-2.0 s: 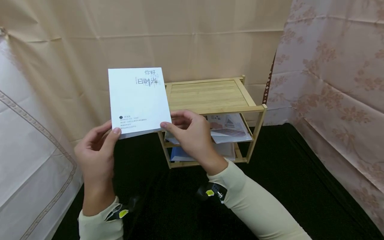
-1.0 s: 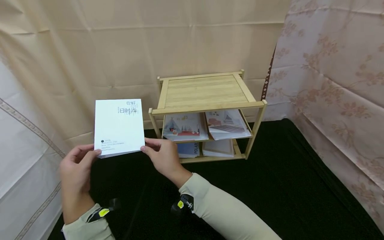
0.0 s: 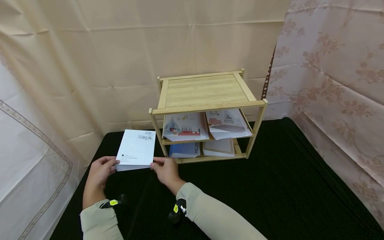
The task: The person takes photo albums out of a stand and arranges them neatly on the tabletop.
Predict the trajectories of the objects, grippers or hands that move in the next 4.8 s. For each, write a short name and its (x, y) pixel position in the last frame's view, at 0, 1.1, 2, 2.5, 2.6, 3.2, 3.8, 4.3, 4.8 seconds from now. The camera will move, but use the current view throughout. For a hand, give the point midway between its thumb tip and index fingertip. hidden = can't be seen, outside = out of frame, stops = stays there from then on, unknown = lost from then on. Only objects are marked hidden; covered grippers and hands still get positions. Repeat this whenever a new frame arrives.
left hand: (119, 159) (122, 162) (120, 159) (124, 148) (125, 146) (129, 140) (139, 139) (150, 141) (161, 143)
right hand: (151, 161) (153, 166) (153, 167) (157, 165) (157, 164) (157, 167) (170, 162) (181, 155) (191, 147)

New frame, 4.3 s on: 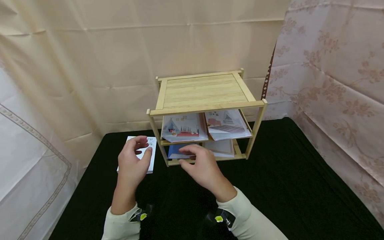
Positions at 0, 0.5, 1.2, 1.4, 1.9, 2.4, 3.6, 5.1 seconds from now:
stack of thin illustrated photo albums: (183, 127) (183, 127) (183, 127) (182, 127) (181, 127) (182, 130) (183, 140) (185, 150)
left hand: (148, 142) (159, 144) (168, 144) (169, 145) (167, 144) (166, 145) (162, 146) (169, 154)
right hand: (179, 156) (189, 148) (194, 145) (194, 145) (196, 144) (199, 142) (203, 142) (204, 149)

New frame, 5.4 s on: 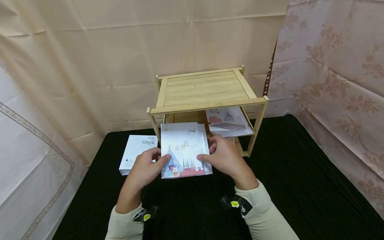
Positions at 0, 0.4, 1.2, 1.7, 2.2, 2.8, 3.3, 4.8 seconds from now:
stack of thin illustrated photo albums: (185, 150) (185, 152) (179, 159) (171, 167) (158, 170) (141, 175) (128, 184) (124, 191)
left hand: (170, 156) (170, 156) (163, 166) (155, 175) (143, 180) (126, 183) (114, 185) (111, 185)
right hand: (204, 148) (204, 150) (199, 157) (191, 164) (177, 169) (160, 175) (146, 184) (138, 193)

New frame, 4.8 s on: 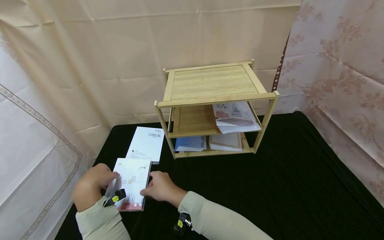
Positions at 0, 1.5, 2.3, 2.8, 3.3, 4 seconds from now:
left hand: (117, 177) (115, 177) (115, 171) (126, 162) (134, 155) (146, 144)
right hand: (144, 186) (146, 191) (149, 186) (159, 180) (169, 175) (187, 163)

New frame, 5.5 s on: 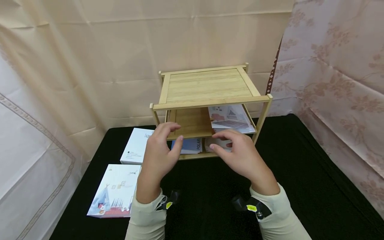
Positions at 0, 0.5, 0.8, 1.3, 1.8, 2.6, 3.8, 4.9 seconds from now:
stack of thin illustrated photo albums: (230, 119) (230, 119) (230, 119) (230, 119) (230, 119) (229, 119) (227, 120) (221, 123)
left hand: (182, 132) (189, 133) (194, 133) (195, 131) (201, 135) (211, 141) (213, 144) (206, 145)
right hand: (213, 141) (220, 138) (223, 136) (231, 131) (235, 129) (239, 126) (235, 130) (232, 133)

